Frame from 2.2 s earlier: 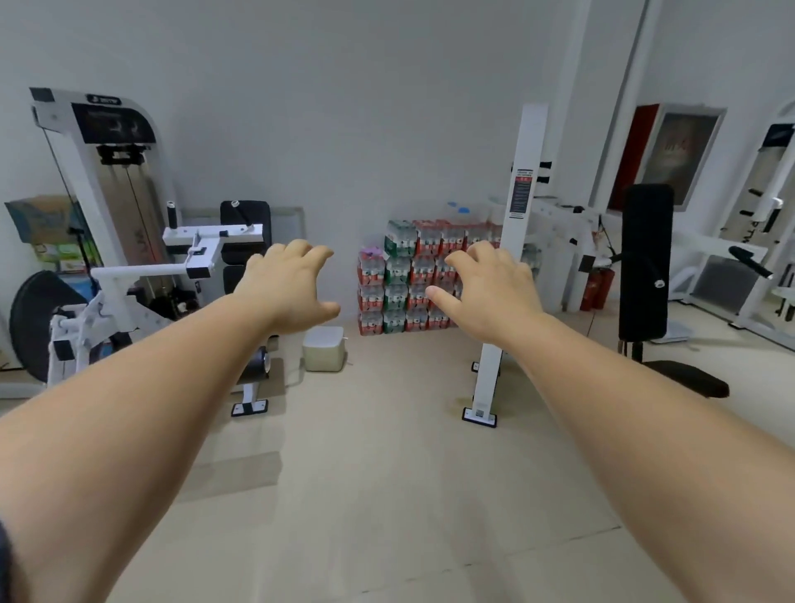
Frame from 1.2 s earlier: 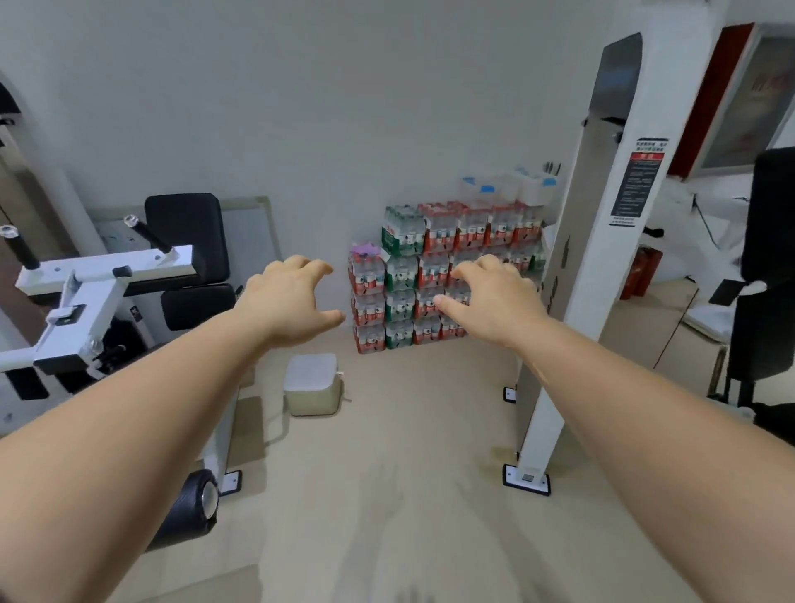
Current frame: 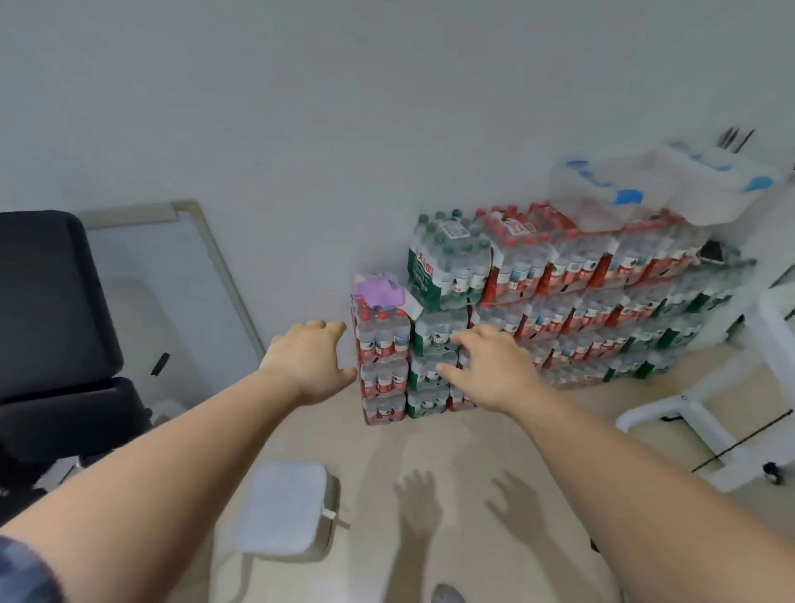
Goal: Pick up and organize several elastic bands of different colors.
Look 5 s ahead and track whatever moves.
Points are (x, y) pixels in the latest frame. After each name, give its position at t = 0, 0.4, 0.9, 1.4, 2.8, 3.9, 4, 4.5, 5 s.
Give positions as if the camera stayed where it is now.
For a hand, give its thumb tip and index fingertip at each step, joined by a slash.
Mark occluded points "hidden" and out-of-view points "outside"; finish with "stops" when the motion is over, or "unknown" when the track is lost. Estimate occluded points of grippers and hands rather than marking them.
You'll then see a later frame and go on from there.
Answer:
pink elastic band: (379, 292) (379, 292) (379, 292) (380, 290) (367, 240) (482, 218) (491, 216) (501, 206) (507, 206)
light blue elastic band: hidden (388, 278) (388, 278) (382, 278) (382, 232) (461, 245) (471, 245) (483, 232) (491, 245)
white elastic band: (411, 306) (411, 306) (411, 306) (360, 284) (362, 228) (466, 191) (481, 190) (494, 184) (500, 199)
left hand: (357, 367)/(340, 330) (373, 290)/(361, 278) (365, 280)/(360, 279) (381, 290)/(368, 275) (348, 229)/(356, 248) (470, 213)/(472, 209) (481, 210)/(480, 209) (490, 190)/(495, 192) (496, 199)/(499, 207)
right hand: (437, 362)/(454, 337) (415, 294)/(425, 288) (383, 277)/(394, 282) (387, 285)/(389, 268) (384, 230)/(376, 222) (475, 207)/(478, 193) (485, 209)/(485, 196) (497, 206)/(498, 196) (514, 196)/(518, 194)

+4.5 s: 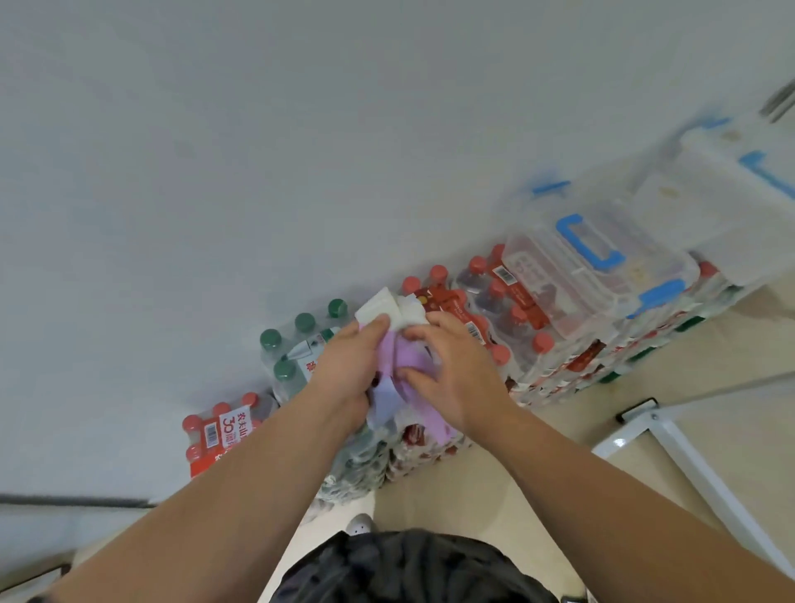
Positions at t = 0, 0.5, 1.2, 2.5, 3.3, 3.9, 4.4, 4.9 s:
pink elastic band: (411, 370) (424, 358) (454, 337) (424, 306) stops
light blue elastic band: (384, 402) (403, 388) (374, 393) (257, 418) (289, 381) (290, 378) (295, 387) (318, 399)
white elastic band: (390, 310) (411, 306) (390, 346) (350, 385) (347, 397) stops
left hand: (384, 320)/(395, 321) (403, 307)/(412, 319) (361, 318)/(371, 327) (250, 385)/(253, 371) (286, 362)/(273, 356) (302, 387)/(314, 387) (287, 361)/(297, 356) (301, 352)/(308, 367)
right hand: (402, 369)/(403, 335) (436, 347)/(444, 352) (442, 302)/(453, 280) (330, 335)/(326, 331) (296, 351)/(296, 351) (279, 292)/(289, 301) (281, 305)/(273, 313) (310, 341)/(323, 345)

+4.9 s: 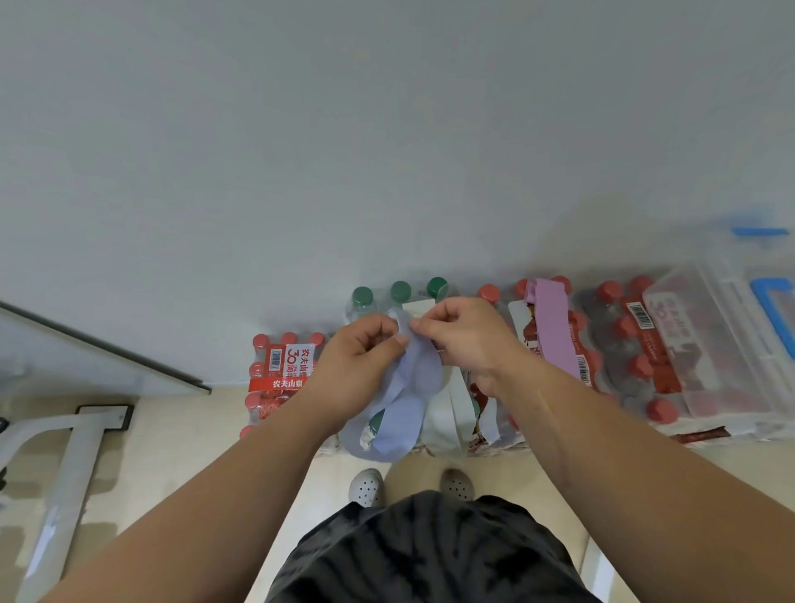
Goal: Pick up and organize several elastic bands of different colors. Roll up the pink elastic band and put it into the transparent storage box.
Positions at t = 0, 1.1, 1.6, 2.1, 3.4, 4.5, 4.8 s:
pink elastic band: (555, 331) (555, 331) (555, 331) (555, 331) (555, 331) (588, 362) (651, 376)
light blue elastic band: (405, 392) (356, 401) (375, 368) (367, 395) (386, 373) (385, 354) (385, 354)
left hand: (400, 334)/(402, 351) (351, 328)/(363, 326) (369, 363)/(364, 364) (385, 344)/(373, 375) (387, 398)/(360, 383) (548, 317)/(527, 304) (566, 279)/(566, 312)
right hand: (409, 322)/(419, 329) (383, 412)/(367, 347) (389, 319)/(379, 316) (402, 340)/(365, 281) (391, 358)/(388, 323) (554, 299)/(553, 290) (574, 308)/(579, 314)

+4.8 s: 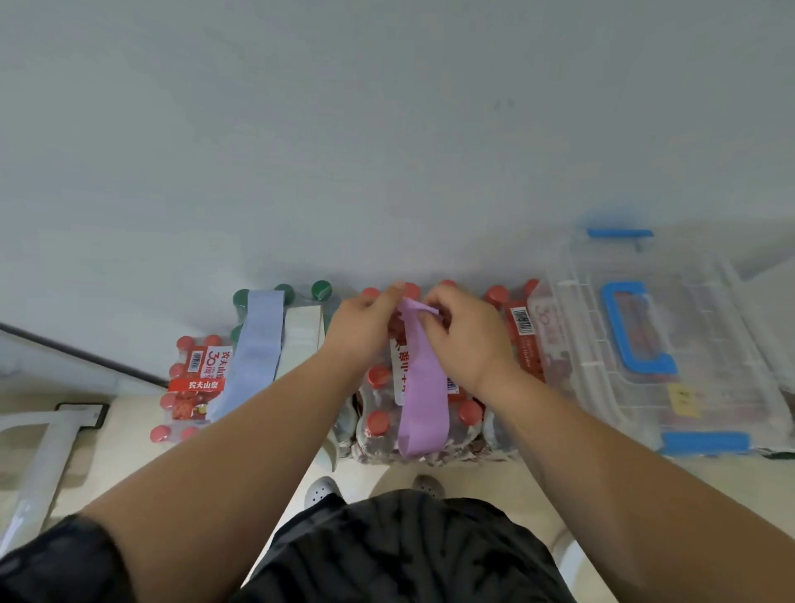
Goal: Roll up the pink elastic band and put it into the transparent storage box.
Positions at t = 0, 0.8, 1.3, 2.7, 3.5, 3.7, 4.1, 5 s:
pink elastic band: (425, 379) (308, 593) outside outside outside hidden outside hidden
left hand: (403, 281)/(415, 315) (347, 361)/(366, 369) (244, 494)/(233, 513) (380, 522)/(383, 503) (366, 509)/(385, 504) (368, 516)/(389, 521) (387, 534)/(392, 545) (399, 535)/(404, 561)
right hand: (422, 311)/(423, 317) (373, 376)/(369, 361) (285, 486)/(266, 489) (399, 507)/(391, 515) (395, 523)/(383, 530) (388, 559)/(382, 545) (395, 531)/(388, 535) (410, 536)/(411, 537)

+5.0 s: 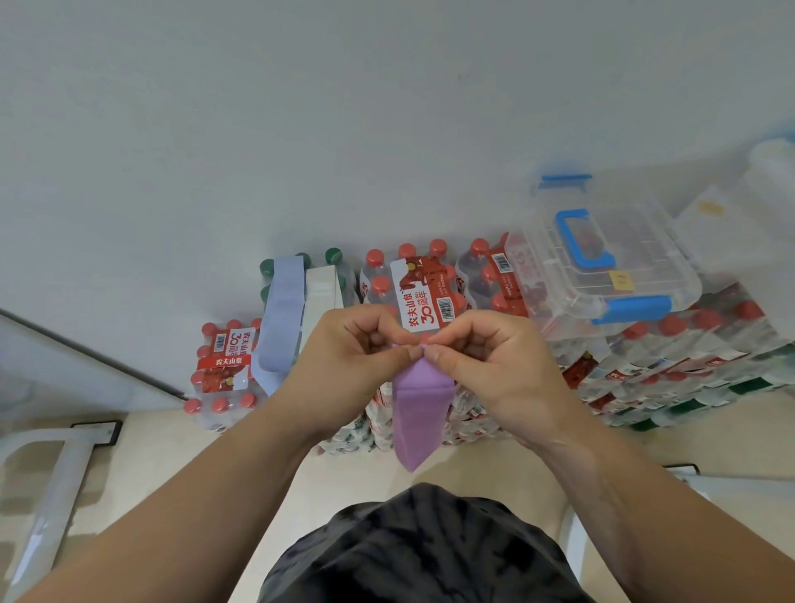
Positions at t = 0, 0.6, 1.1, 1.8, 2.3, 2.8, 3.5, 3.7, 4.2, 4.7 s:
pink elastic band: (421, 407) (421, 381) (434, 389) (428, 384) (429, 360) (427, 344) (437, 358) (441, 366) (435, 359) (424, 369)
left hand: (419, 349)/(423, 349) (406, 353)/(412, 348) (417, 348)/(421, 340) (414, 340)/(424, 315) (393, 298)/(409, 287) (413, 311)/(418, 296) (410, 321)/(432, 311) (408, 321)/(432, 311) (428, 310)/(438, 299) (428, 321)/(439, 303)
right hand: (426, 351)/(427, 343) (423, 343)/(420, 331) (436, 337)/(426, 328) (428, 344)/(443, 298) (426, 338)/(432, 332) (434, 344)/(440, 352) (452, 312)/(440, 301) (452, 312)/(439, 305) (444, 308)/(443, 294) (441, 307)/(438, 295)

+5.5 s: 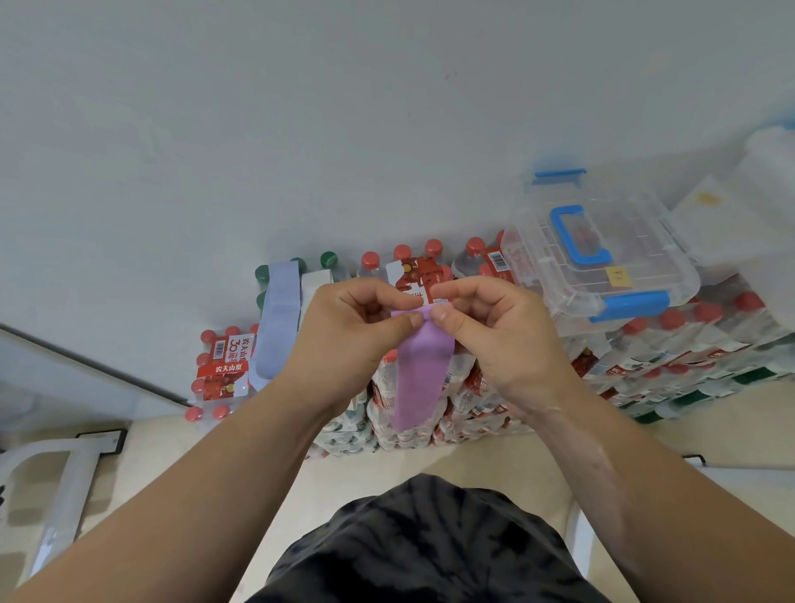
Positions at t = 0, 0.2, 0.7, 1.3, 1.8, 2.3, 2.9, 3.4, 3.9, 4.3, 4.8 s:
pink elastic band: (422, 367) (428, 359) (422, 368) (424, 361) (428, 361) (441, 363) (440, 353) (430, 356) (430, 370) (432, 348) (426, 346)
left hand: (421, 318)/(424, 303) (417, 317)/(424, 303) (418, 313)/(425, 303) (419, 318)/(420, 278) (415, 313)/(422, 295) (422, 313)/(433, 296) (420, 317)/(430, 305) (424, 315)/(424, 301) stops
right hand: (433, 309)/(430, 289) (431, 310)/(427, 296) (433, 309)/(426, 293) (431, 315)/(430, 295) (433, 307)/(441, 288) (448, 295)/(447, 290) (435, 307)/(441, 291) (437, 305)/(437, 296) (444, 299)/(440, 293) (432, 306)/(442, 301) (441, 301)/(445, 285)

